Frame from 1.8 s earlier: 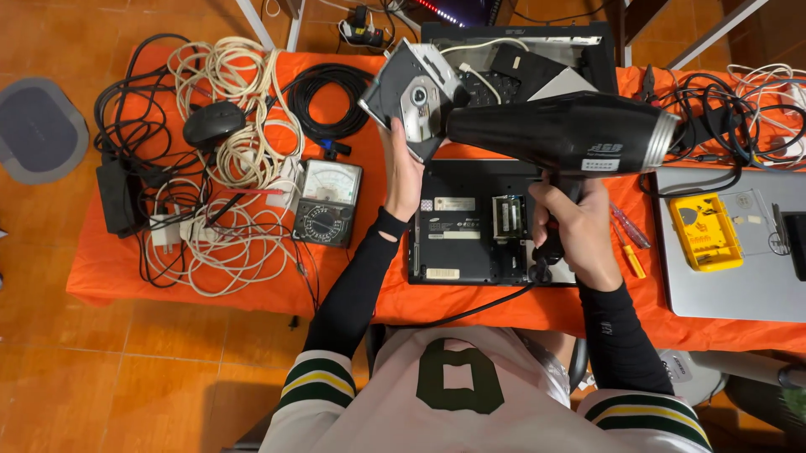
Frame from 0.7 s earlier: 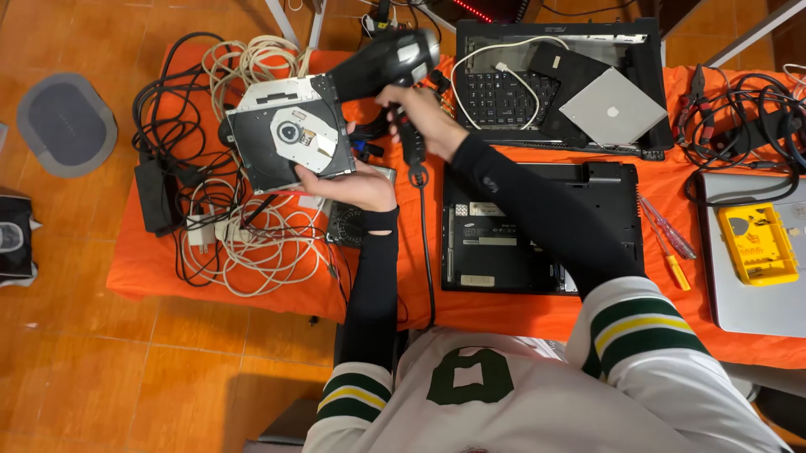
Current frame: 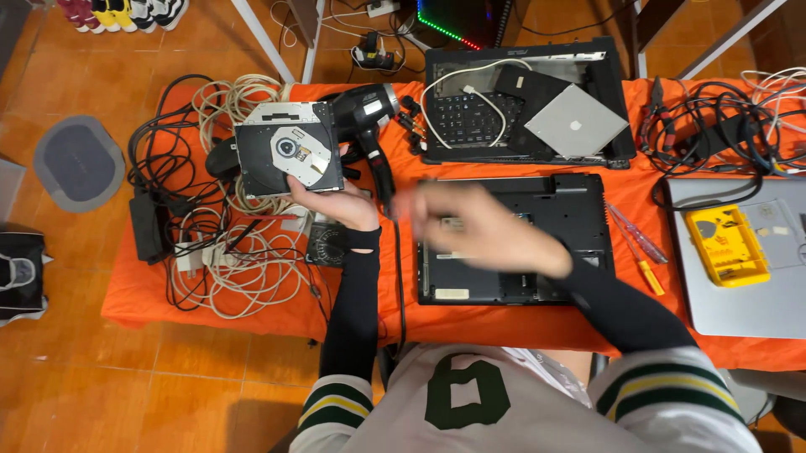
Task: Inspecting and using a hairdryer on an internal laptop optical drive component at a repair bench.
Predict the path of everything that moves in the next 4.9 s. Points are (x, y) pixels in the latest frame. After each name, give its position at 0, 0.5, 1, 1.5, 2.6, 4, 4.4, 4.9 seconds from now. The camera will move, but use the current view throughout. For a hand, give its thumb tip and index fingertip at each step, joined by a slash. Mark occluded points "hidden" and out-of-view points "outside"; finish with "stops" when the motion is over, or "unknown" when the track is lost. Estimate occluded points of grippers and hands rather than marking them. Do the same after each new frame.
laptop optical drive: (288, 150) (307, 152) (323, 154) (341, 155) (350, 161) (377, 158) (400, 157) (402, 161)
left hand: (293, 183)/(301, 153) (306, 184)/(299, 162) (319, 187)/(295, 167) (340, 193)/(323, 171) (342, 194)/(331, 170) (359, 180)/(354, 156) (382, 179)/(372, 155) (396, 187)/(379, 153)
right hand: (420, 240)/(412, 228) outside/(530, 444) (576, 388)/(562, 381) (570, 387)/(558, 380) outside/(549, 422) outside (514, 319)/(488, 305) (529, 159)/(563, 116)

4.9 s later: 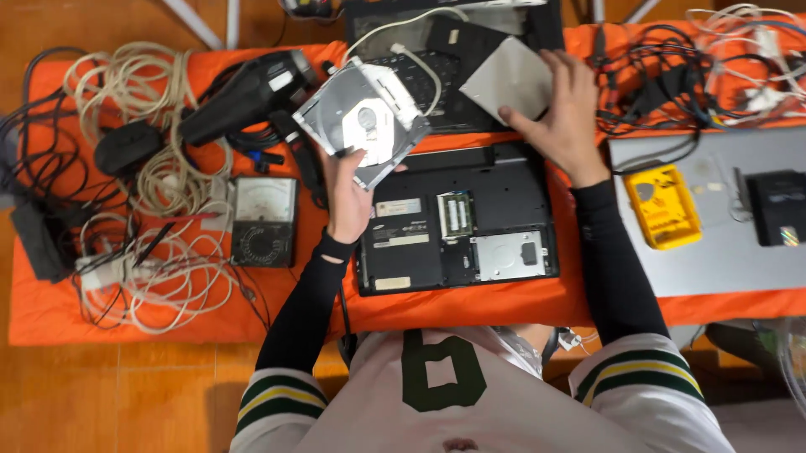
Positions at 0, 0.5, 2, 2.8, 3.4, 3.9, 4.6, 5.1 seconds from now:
laptop optical drive: (361, 121) (366, 118) (404, 124) (410, 146) (415, 149) (424, 149) (431, 153) (433, 155)
silver drive cover with yellow label: (509, 82) (511, 81) (517, 100) (455, 137) (457, 133) (464, 136) (445, 151) (446, 153)
left hand: (357, 153)/(335, 112) (361, 159)/(346, 113) (404, 182)/(395, 143) (423, 170)/(410, 133) (427, 181)/(411, 138) (425, 193)/(407, 144) (435, 212)/(419, 153) (435, 214)/(423, 156)
right hand: (507, 108)/(545, 55) (499, 127)/(548, 60) (547, 99)/(541, 88) (468, 154)/(498, 102) (433, 194)/(494, 115) (438, 198)/(505, 116) (423, 215)/(477, 127) (423, 216)/(477, 127)

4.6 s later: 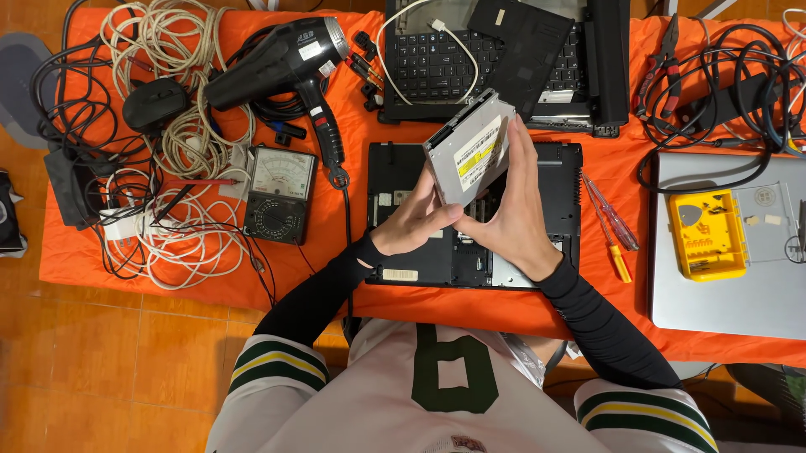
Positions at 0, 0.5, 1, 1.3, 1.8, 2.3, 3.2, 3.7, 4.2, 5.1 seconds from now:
left hand: (458, 211)/(449, 142) (458, 213)/(453, 146) (458, 211)/(449, 145) (459, 213)/(453, 148) (457, 208)/(451, 148) (457, 210)/(454, 150) (434, 187)/(453, 152) (434, 188)/(453, 155) (436, 189)/(454, 156) (456, 206)/(461, 164)

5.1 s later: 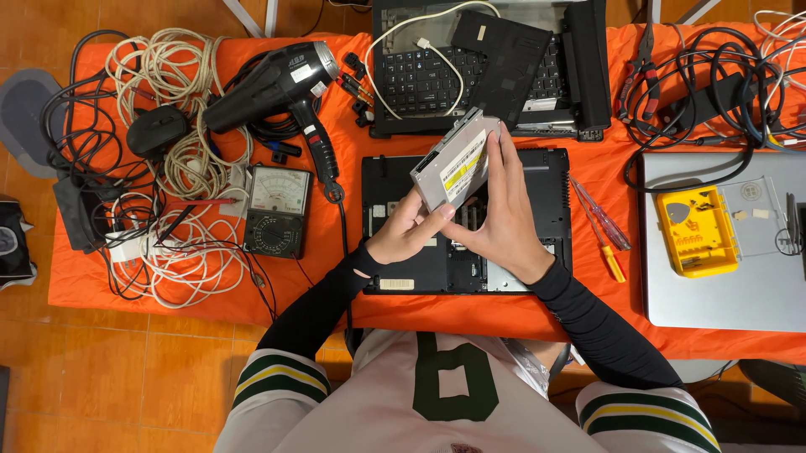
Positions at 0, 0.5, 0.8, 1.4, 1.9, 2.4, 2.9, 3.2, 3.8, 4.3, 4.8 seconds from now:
laptop optical drive: (453, 161) (458, 171) (456, 171) (450, 153) (437, 190) (444, 191) (450, 183) (452, 181) (449, 184) stops
silver drive cover with yellow label: (458, 166) (458, 168) (456, 168) (452, 150) (442, 189) (451, 189) (458, 183) stops
left hand: (447, 212)/(451, 171) (435, 194)/(434, 152) (427, 184)/(433, 149) (430, 179)/(426, 145) (414, 188)/(426, 140) (404, 173)/(444, 160) (452, 228)/(440, 142) (452, 234)/(438, 141) (448, 239)/(434, 140) (447, 249)/(432, 139) (451, 254)/(430, 140)
right hand: (437, 219)/(496, 133) (492, 169)/(484, 152) (493, 176)/(479, 165) (477, 183)/(469, 156) (452, 230)/(491, 128) (444, 246)/(437, 173) (452, 242)/(447, 163) (456, 241)/(447, 166) (456, 248)/(445, 175) (454, 253)/(441, 180) (457, 255)/(443, 184)

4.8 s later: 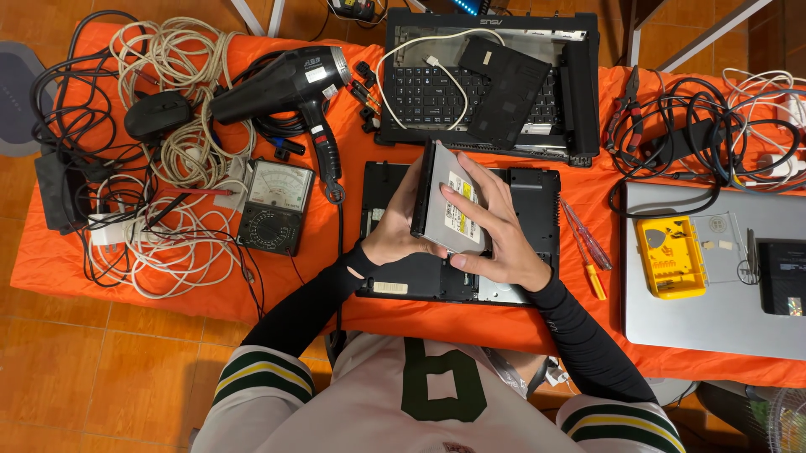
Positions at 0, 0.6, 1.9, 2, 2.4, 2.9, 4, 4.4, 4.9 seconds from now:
laptop optical drive: (447, 199) (450, 200) (441, 200) (440, 201) (442, 206) (446, 207) (452, 210) (452, 201) (429, 181)
silver drive cover with yellow label: (455, 199) (459, 203) (450, 203) (449, 203) (451, 209) (453, 209) (460, 213) (459, 203) (431, 178)
left hand: (444, 261)/(430, 152) (444, 264)/(431, 152) (444, 261)/(425, 156) (441, 264)/(425, 155) (439, 271)/(427, 157) (441, 278)/(428, 158) (447, 283)/(434, 166) (457, 262)/(434, 158) (409, 191)/(400, 137)
right hand: (450, 263)/(442, 193) (455, 265)/(444, 196) (450, 263)/(442, 197) (449, 264)/(442, 197) (448, 268)/(441, 201) (448, 272)/(442, 203) (453, 272)/(445, 206) (454, 258)/(446, 193) (461, 231)/(456, 191)

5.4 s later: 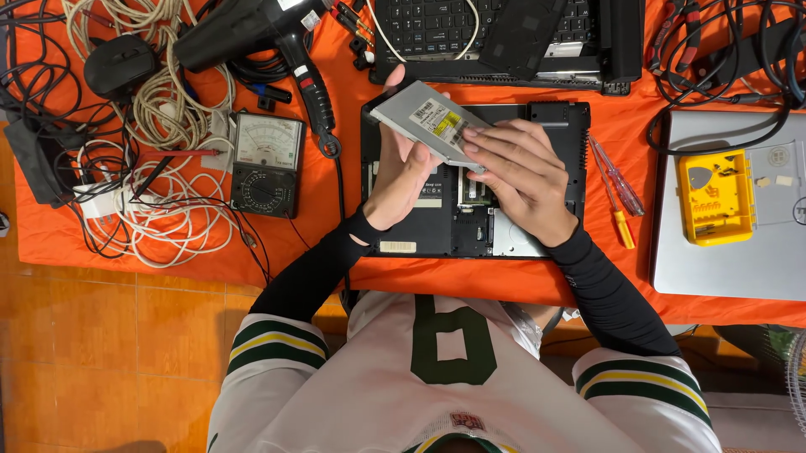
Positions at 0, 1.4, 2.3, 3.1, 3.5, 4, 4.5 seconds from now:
laptop optical drive: (431, 127) (448, 127) (467, 135) (466, 117) (472, 119) (486, 122) (484, 115)
silver drive cover with yellow label: (433, 123) (451, 123) (470, 133) (469, 117) (475, 119) (489, 122) (487, 115)
left hand: (414, 152)/(398, 73) (447, 158)/(405, 80) (434, 167)/(422, 108) (431, 155)/(450, 114) (435, 158)/(454, 123) (434, 130)/(448, 107) (435, 121)/(446, 89)
right hand: (468, 176)/(466, 146) (488, 159)/(491, 137) (512, 153)/(515, 139) (537, 146)/(559, 80) (544, 130)/(527, 123) (551, 129)/(535, 116) (534, 129)/(520, 114)

